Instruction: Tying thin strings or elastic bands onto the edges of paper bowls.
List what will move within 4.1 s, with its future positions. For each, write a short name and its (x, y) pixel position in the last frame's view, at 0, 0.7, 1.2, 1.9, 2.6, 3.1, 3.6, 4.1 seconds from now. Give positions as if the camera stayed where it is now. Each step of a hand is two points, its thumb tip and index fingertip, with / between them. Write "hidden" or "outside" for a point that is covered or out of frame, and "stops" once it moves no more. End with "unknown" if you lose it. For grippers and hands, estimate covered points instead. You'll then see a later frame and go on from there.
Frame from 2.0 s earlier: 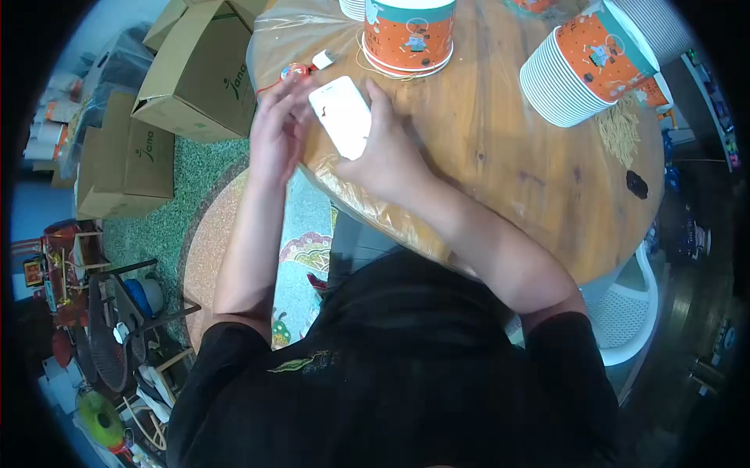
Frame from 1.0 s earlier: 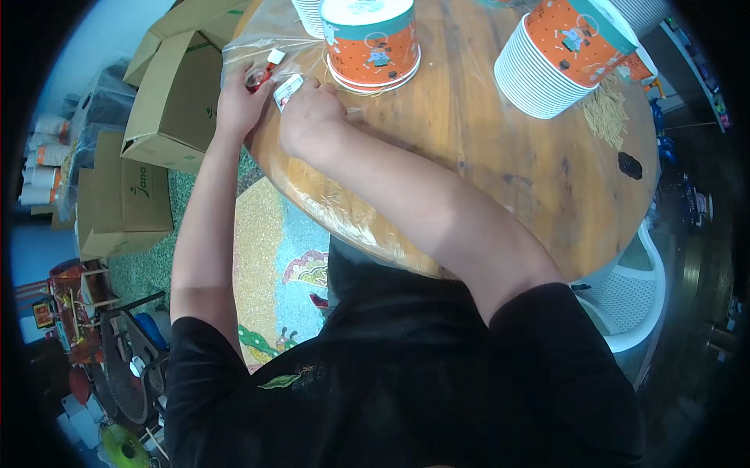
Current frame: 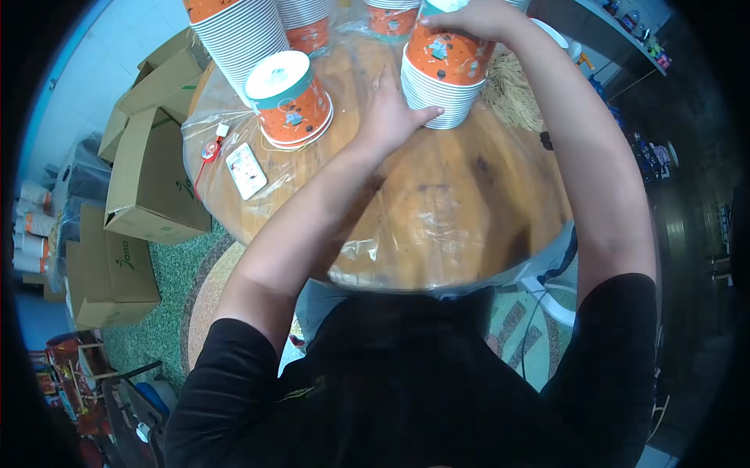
orange paper bowl with white interior: (450, 44) (444, 47) (522, 24) (355, 166) (353, 168) (359, 166) (359, 172) (359, 172)
thin tan string: hidden hidden hidden hidden hidden (500, 135) (453, 227) (425, 266)
thin tan string: hidden hidden hidden hidden hidden hidden (485, 169) (482, 190)
left hand: (437, 108)/(397, 66) (457, 93)/(420, 48) (444, 132)/(398, 67) (356, 227)/(364, 207) (355, 228)/(359, 211) (359, 221)/(365, 209) (409, 279)/(433, 264) (416, 268)/(417, 257)
right hand: (438, 31)/outside (415, 20)/outside (638, 5)/outside (509, 119)/(511, 120) (514, 121)/(514, 121) (502, 148)/(502, 152) (445, 256)/(443, 261) (424, 265)/(432, 251)

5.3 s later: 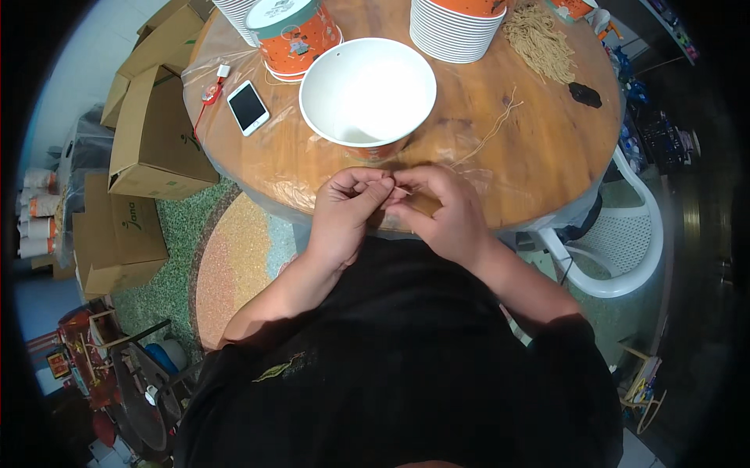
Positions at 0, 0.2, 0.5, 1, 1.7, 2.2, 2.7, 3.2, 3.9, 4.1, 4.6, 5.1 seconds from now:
orange paper bowl with white interior: (368, 96) (368, 96) (368, 96) (368, 96) (366, 85) (367, 84) (366, 82) (369, 77) (363, 78) (371, 71) (369, 76) (365, 84)
thin tan string: (397, 188) (390, 183) (400, 187) (410, 192) (407, 141) (404, 136) (401, 134) (395, 129) (405, 126) (414, 120) (412, 126) (392, 138)
left hand: (383, 179)/(388, 174) (382, 186)/(387, 184) (385, 184)/(389, 179) (392, 183)/(395, 187) (389, 132)/(404, 117) (379, 129)/(403, 114) (389, 130)/(402, 123) (384, 113)/(386, 102) (405, 130)/(402, 119) (414, 120)/(403, 120) (409, 126)/(406, 121) (390, 128)/(386, 125)
right hand: (396, 204)/(403, 175) (401, 197)/(400, 182) (412, 192)/(410, 184) (405, 194)/(407, 192) (410, 146)/(417, 145) (407, 141)/(412, 141) (401, 141)/(408, 140) (392, 142)/(394, 140) (401, 135)/(403, 130) (403, 134)/(406, 129) (401, 138)/(402, 134) (391, 147)/(390, 145)

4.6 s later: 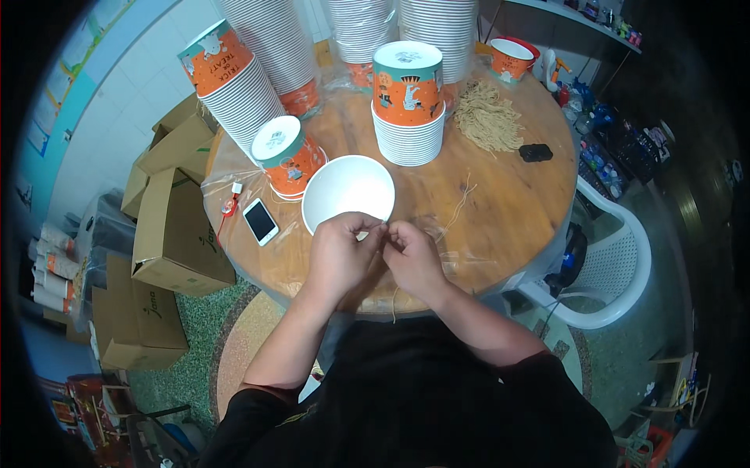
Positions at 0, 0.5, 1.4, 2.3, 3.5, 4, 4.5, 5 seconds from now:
orange paper bowl with white interior: (348, 195) (346, 202) (357, 204) (360, 197) (364, 199) (370, 208) (367, 205) (363, 203)
thin tan string: (386, 229) (372, 241) (379, 228) (378, 230) (383, 230) (396, 238) stops
left hand: (382, 230)/(380, 226) (368, 234)/(365, 232) (370, 240)/(366, 227) (376, 229)/(376, 229) (380, 233)/(379, 229) (396, 259)/(388, 243) (386, 245)/(383, 240) (377, 257)/(377, 249)
right hand: (381, 239)/(381, 236) (374, 248)/(373, 246) (387, 214)/(389, 206) (383, 248)/(385, 238) (388, 239)/(393, 235) (400, 236)/(397, 244) (398, 235)/(395, 230) (406, 221)/(403, 221)

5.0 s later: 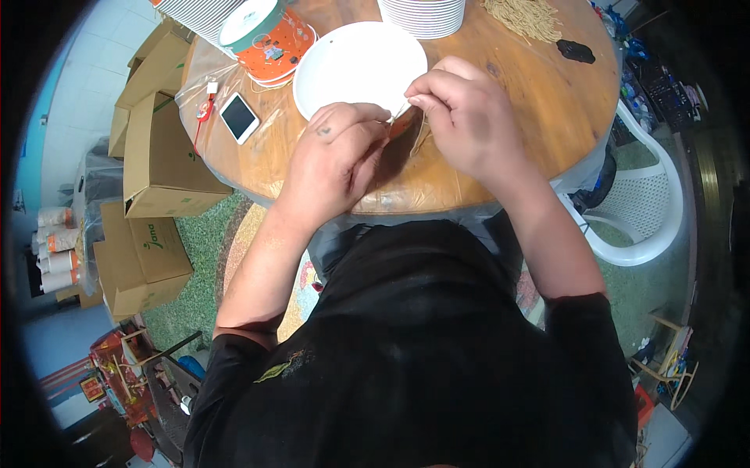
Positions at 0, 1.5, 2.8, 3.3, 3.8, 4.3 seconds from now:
orange paper bowl with white interior: (360, 74) (367, 68) (368, 65) (372, 65) stops
thin tan string: (403, 109) (397, 128) (405, 94) (414, 104) (406, 101) (400, 104)
left hand: (380, 142)/(379, 129) (402, 97)/(399, 98) (400, 96)/(401, 91) (402, 97)/(400, 96) (405, 97)/(406, 87) (399, 89)/(400, 82)
right hand: (420, 93)/(415, 93) (402, 130)/(404, 125) (409, 104)/(413, 99) (404, 108)/(407, 85) (413, 97)/(408, 86) (415, 108)/(408, 101)

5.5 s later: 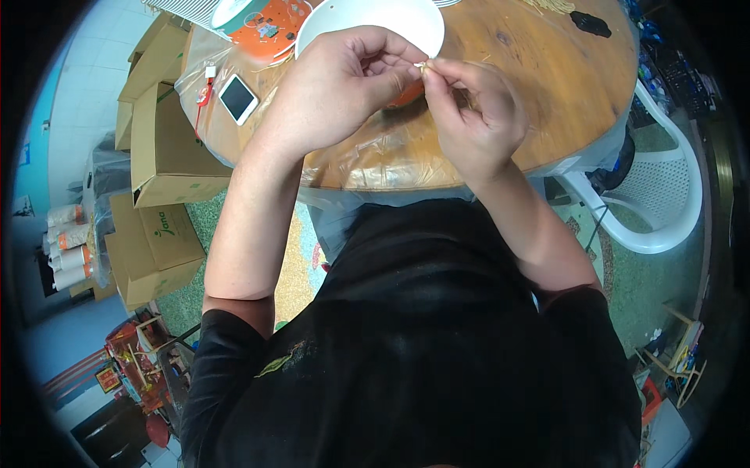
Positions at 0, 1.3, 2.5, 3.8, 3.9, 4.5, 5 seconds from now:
thin tan string: (422, 66) (418, 62) (423, 57) (421, 65) (422, 64) (430, 57) (436, 53)
left hand: (408, 73)/(414, 62) (403, 48)/(414, 40) (412, 54)/(416, 37) (414, 56)/(415, 34) (411, 51)/(418, 30) (417, 65)/(420, 54) (424, 53)/(421, 54)
right hand: (425, 74)/(442, 70) (417, 69)/(439, 67) (422, 71)/(440, 74) (432, 69)/(434, 63) (433, 69)/(432, 62) (429, 56)/(454, 58) (435, 60)/(459, 69)

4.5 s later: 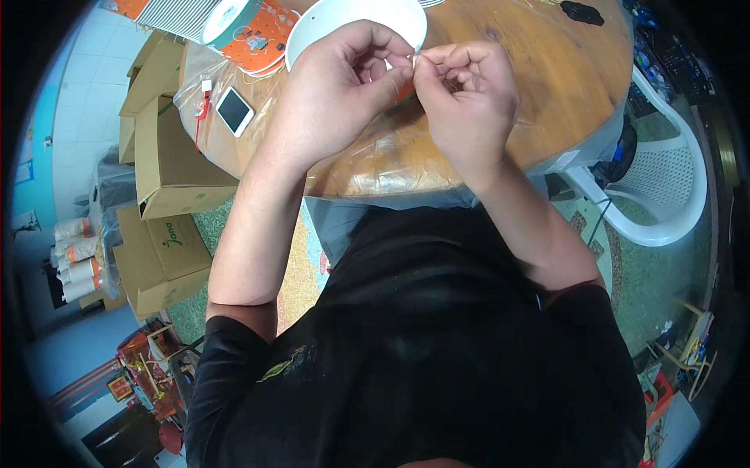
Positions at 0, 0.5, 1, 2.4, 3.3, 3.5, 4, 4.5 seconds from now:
orange paper bowl with white interior: (357, 32) (367, 29) (366, 34) (376, 32) (380, 27) (379, 28) (372, 42) (374, 66)
thin tan string: (415, 60) (421, 55) (429, 77) (426, 77) (426, 85) (420, 81) (496, 54) (451, 18)
left hand: (402, 68)/(405, 57) (409, 55)/(406, 56) (398, 60)/(394, 57) (409, 74)/(404, 51) (399, 74)/(414, 65) (394, 71)/(403, 54) (309, 83)/(325, 44) (360, 94)/(333, 64)
right hand: (414, 59)/(439, 59) (420, 62)/(445, 69) (454, 91)/(488, 107) (435, 92)/(431, 94) (431, 99)/(428, 103) (436, 100)/(437, 103) (558, 62)/(559, 70) outside

